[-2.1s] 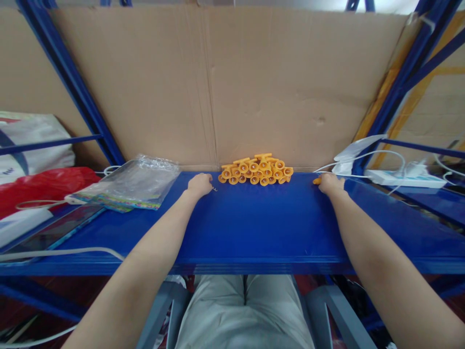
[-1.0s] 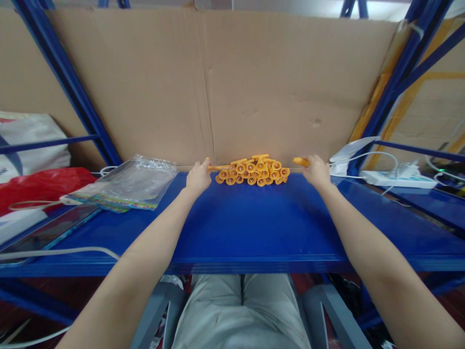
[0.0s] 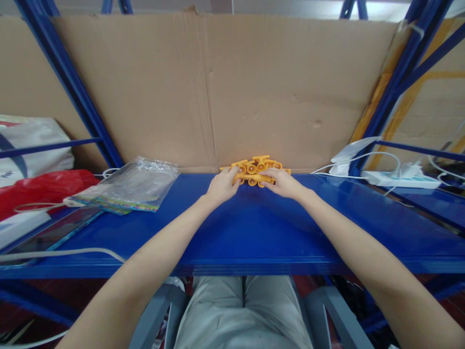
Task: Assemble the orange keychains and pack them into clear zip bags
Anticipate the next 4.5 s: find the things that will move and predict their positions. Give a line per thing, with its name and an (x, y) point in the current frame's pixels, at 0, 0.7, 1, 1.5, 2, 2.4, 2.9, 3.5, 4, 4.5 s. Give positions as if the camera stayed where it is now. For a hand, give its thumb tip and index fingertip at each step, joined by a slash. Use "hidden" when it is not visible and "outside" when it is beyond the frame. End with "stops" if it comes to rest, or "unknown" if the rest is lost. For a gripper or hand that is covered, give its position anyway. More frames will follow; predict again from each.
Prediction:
right hand: (260, 182)/(254, 176) (264, 182)/(262, 175) (263, 172)/(264, 177) (261, 177)/(265, 179) (261, 178)/(262, 176) (262, 165)/(264, 182) (258, 173)/(262, 181) (259, 173)/(263, 181) (260, 179)/(261, 173) (259, 169)/(259, 175)

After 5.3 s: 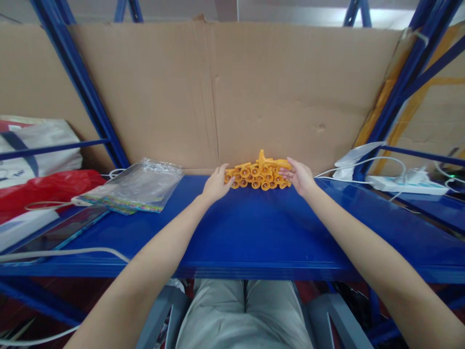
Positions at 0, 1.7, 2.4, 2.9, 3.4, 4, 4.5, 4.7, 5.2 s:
orange T-handle stem with metal tip: (263, 160) (267, 160) (287, 161) (298, 161) stops
orange cone-shaped socket: (282, 164) (266, 166) (287, 168) (299, 168) stops
pile of orange keychains: (259, 176) (261, 177) (286, 178) (297, 178) stops
clear zip bag with colorful header: (138, 185) (138, 185) (138, 185) (138, 185) (138, 185) (140, 184) (201, 171) (224, 184) (228, 186)
left hand: (233, 178)/(229, 166) (241, 169)/(244, 175) (260, 169)/(264, 173) unknown
right hand: (284, 155)/(284, 162) (291, 170)/(285, 173) (311, 169)/(305, 173) (322, 171)/(318, 174) (325, 170)/(322, 171) (321, 170)/(320, 172) (323, 171)/(321, 172) (323, 169)/(322, 170) (295, 161)/(294, 155)

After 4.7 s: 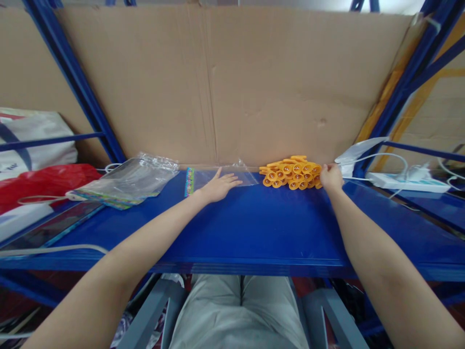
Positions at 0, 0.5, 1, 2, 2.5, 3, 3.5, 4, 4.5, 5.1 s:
orange T-handle stem with metal tip: (299, 157) (298, 157) (299, 157) (252, 170) (252, 184) (252, 177) (242, 185) (237, 185) (220, 183) (211, 182)
orange cone-shaped socket: (299, 165) (299, 163) (300, 164) (272, 167) (269, 176) (268, 173) (260, 181) (254, 186) (237, 184) (228, 182)
left hand: (227, 185)/(241, 183) (234, 191)/(243, 189) (230, 191)/(241, 189) (227, 188)/(235, 184) (228, 188)/(237, 181) (231, 187)/(241, 181) (219, 177)/(221, 169) (204, 184)/(206, 177) (207, 186)/(206, 180) (203, 186)/(204, 179)
right hand: (323, 166)/(322, 166) (295, 157)/(293, 150) (266, 177)/(270, 171) (270, 173)/(269, 164) (269, 180)/(265, 171) (268, 178)/(267, 168) (260, 185)/(257, 178) (254, 188)/(253, 188) (240, 189)/(238, 184) (232, 186)/(228, 181)

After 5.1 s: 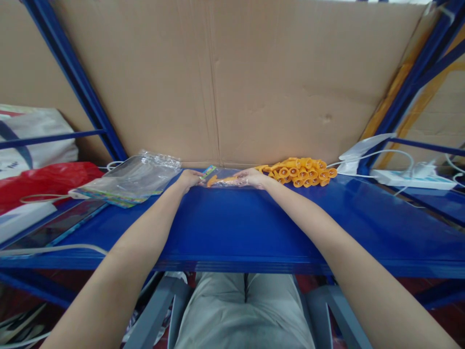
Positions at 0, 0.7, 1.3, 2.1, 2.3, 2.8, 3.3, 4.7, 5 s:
orange T-handle stem with metal tip: (214, 180) (209, 180) (208, 181) (206, 180) (206, 180) (208, 181) (204, 180) stops
orange cone-shaped socket: (231, 180) (226, 182) (222, 184) (220, 184) (220, 183) (221, 184) (214, 183) stops
orange T-handled keychain: hidden hidden hidden (261, 173) (261, 173) (261, 173) (255, 172) (264, 173) (263, 163)
left hand: (205, 184)/(206, 177) (200, 180)/(201, 178) (200, 181)/(199, 178) (200, 180)/(204, 175) (201, 180)/(205, 176) (203, 182)/(214, 181) (199, 183)/(206, 181) stops
right hand: (235, 184)/(232, 179) (230, 185)/(228, 181) (227, 187)/(225, 183) (226, 186)/(222, 184) (228, 186)/(222, 184) (231, 184)/(228, 182) (260, 177)/(256, 171) (265, 173)/(267, 171) (268, 162)/(268, 160)

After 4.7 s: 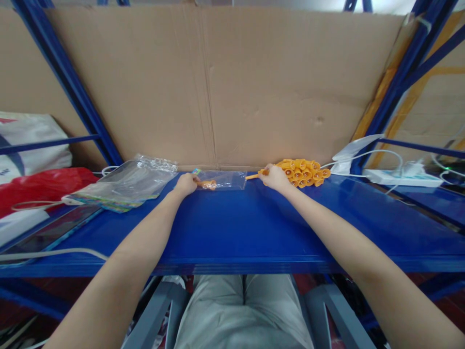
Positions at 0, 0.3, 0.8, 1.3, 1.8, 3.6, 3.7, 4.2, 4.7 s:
orange T-handle stem with metal tip: (200, 182) (200, 183) (201, 184) (206, 184) (212, 188) (216, 188) stops
orange cone-shaped socket: (210, 184) (210, 184) (211, 184) (215, 187) (222, 191) (227, 192) stops
clear zip bag with colorful header: (219, 180) (220, 180) (221, 181) (228, 184) (233, 187) stops
orange T-handled keychain: (259, 174) (258, 165) (244, 181) (240, 183) (238, 183) (233, 181) stops
left hand: (194, 184)/(200, 183) (193, 184)/(200, 183) (193, 185)/(203, 184) (200, 185)/(210, 186) (207, 186)/(216, 187) (212, 182)/(219, 182) (215, 182)/(221, 182) (215, 183)/(222, 182) (213, 185)/(218, 185)
right hand: (261, 174)/(263, 173) (264, 164)/(264, 162) (249, 181)/(250, 177) (242, 186)/(247, 183) (242, 187)/(243, 183) (242, 190)/(236, 186) (242, 190)/(236, 186) (240, 190)/(236, 182) (241, 180)/(239, 181)

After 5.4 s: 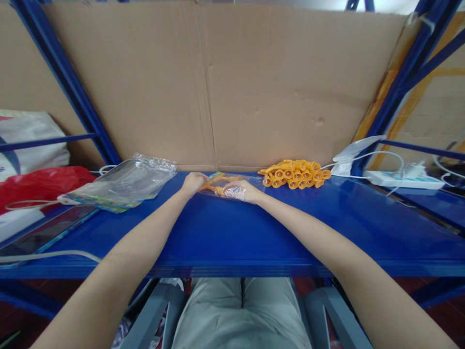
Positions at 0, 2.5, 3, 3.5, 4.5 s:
orange T-handle stem with metal tip: (209, 187) hidden hidden hidden (203, 195)
orange T-handled keychain: (267, 178) (254, 171) (237, 187) stops
right hand: (222, 195)/(222, 194) (252, 166)/(253, 156) (248, 183)/(246, 186) (252, 190)/(250, 188) (247, 189)/(247, 184)

